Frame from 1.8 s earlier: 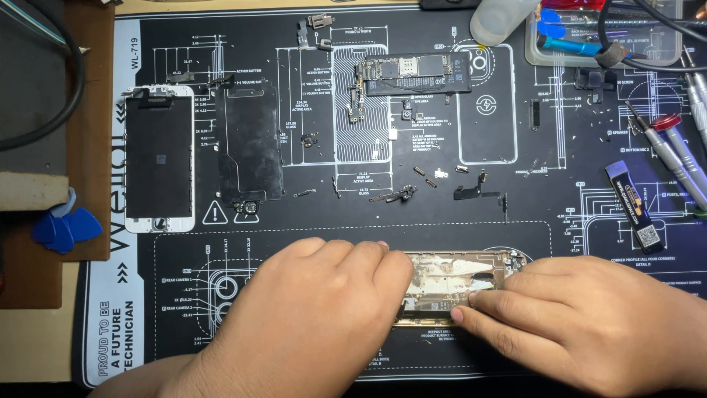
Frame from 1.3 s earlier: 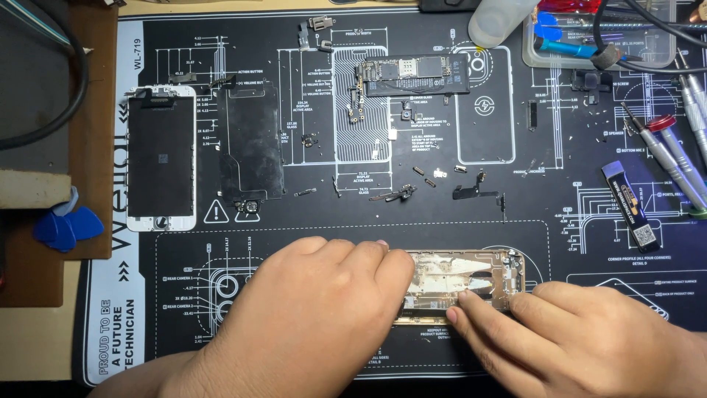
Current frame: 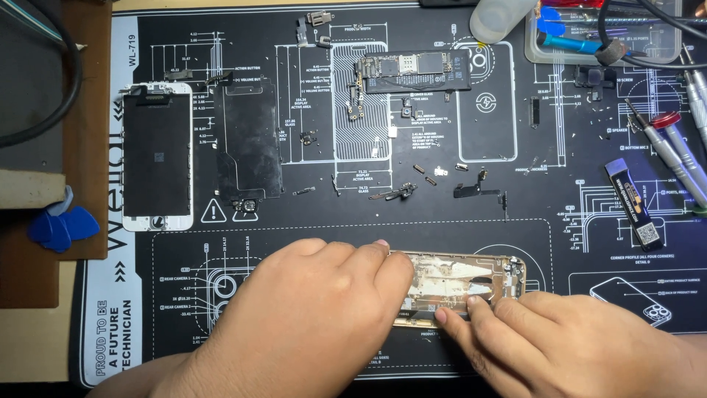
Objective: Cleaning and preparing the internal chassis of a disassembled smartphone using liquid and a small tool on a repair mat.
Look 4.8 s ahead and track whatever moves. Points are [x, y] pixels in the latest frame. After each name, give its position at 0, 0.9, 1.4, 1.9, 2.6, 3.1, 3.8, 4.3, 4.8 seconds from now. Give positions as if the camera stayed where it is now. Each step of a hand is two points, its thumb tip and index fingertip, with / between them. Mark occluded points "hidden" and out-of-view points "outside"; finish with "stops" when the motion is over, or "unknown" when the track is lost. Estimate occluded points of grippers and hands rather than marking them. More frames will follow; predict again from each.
left hand: [359, 286]/[376, 293] [352, 292]/[372, 295] [356, 290]/[373, 292] [353, 290]/[376, 291] [355, 290]/[373, 295] [355, 291]/[376, 289] [363, 285]/[373, 296] [359, 309]/[370, 303] [363, 287]/[372, 303]
right hand: [480, 346]/[446, 314] [474, 341]/[443, 320] [474, 326]/[440, 313] [470, 337]/[441, 319] [475, 325]/[437, 309] [478, 336]/[439, 318] [469, 326]/[435, 309] [471, 323]/[436, 304] [450, 319]/[437, 306]

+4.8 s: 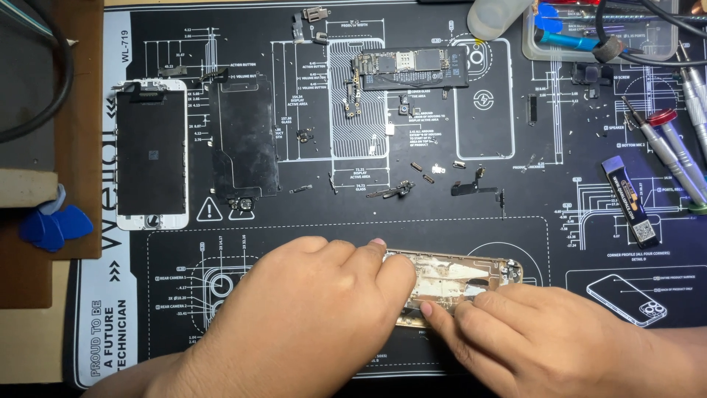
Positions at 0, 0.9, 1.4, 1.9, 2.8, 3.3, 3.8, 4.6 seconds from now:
gold smartphone chassis: [447, 292] [450, 293] [460, 290] stops
left hand: [361, 285]/[369, 301] [368, 278]/[375, 287] [385, 272]/[385, 292] [388, 272]/[383, 294] [371, 281]/[376, 305] [392, 280]/[378, 305] [380, 277]/[376, 304] [389, 298]/[375, 315]
right hand: [448, 317]/[434, 304] [460, 316]/[437, 298] [471, 325]/[445, 295] [456, 324]/[449, 296] [456, 332]/[444, 296] [462, 327]/[439, 301] [462, 329]/[442, 300] [465, 331]/[438, 306]

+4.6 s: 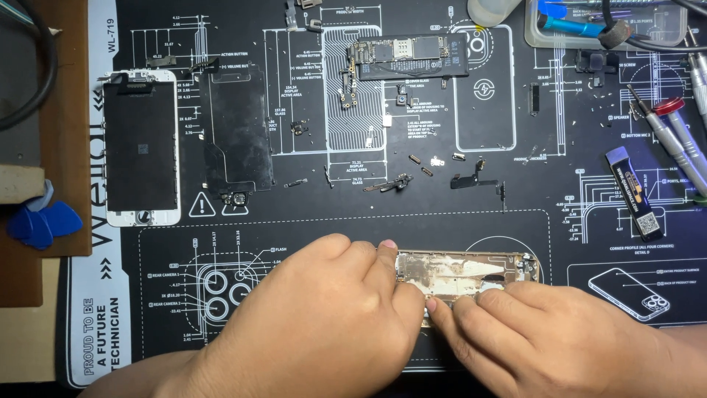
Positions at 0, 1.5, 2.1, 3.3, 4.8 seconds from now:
left hand: [386, 296]/[372, 313] [376, 283]/[382, 284] [385, 281]/[379, 290] [383, 280]/[384, 282] [367, 285]/[381, 280]
right hand: [464, 329]/[437, 303] [463, 309]/[442, 284] [462, 315]/[444, 288] stops

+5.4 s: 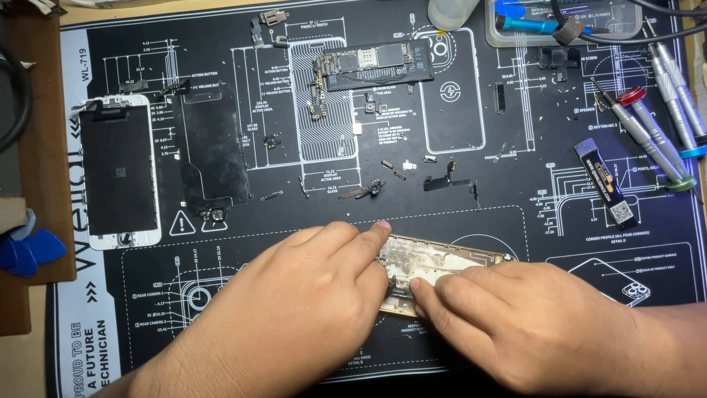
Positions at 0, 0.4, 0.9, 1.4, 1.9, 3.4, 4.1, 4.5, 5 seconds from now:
left hand: [350, 282]/[367, 269] [350, 286]/[365, 274] [350, 286]/[368, 270] [339, 291]/[350, 294] [359, 291]/[358, 295] [362, 288]/[364, 285] stops
right hand: [439, 318]/[419, 286] [437, 316]/[421, 287] [440, 316]/[417, 286] [440, 316]/[418, 285] [433, 316]/[417, 286] [429, 312]/[417, 285] [426, 312]/[415, 285] stops

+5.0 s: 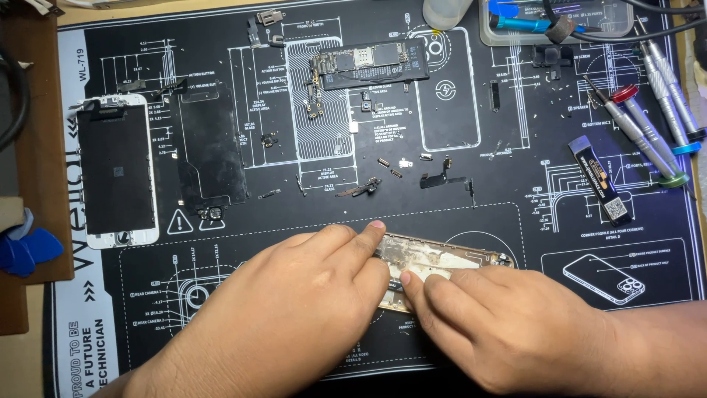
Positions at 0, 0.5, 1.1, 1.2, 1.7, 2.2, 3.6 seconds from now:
gold smartphone chassis: [432, 280] [434, 278] [433, 276] [433, 276] [432, 279] [434, 287] [438, 301]
black tweezers: [397, 286] [391, 278] [392, 275] [392, 276] [461, 232] [570, 195] [584, 179]
left hand: [348, 287]/[361, 280] [325, 295]/[343, 287] [324, 288]/[352, 270] [326, 287]/[345, 281] [364, 314]/[363, 252] [366, 319]/[355, 251] [378, 321]/[425, 196]
right hand: [419, 304]/[411, 281] [426, 307]/[407, 279] [428, 310]/[408, 278] [430, 309]/[410, 280] [521, 268]/[488, 228] [574, 213]/[586, 206] [460, 281]/[464, 289]

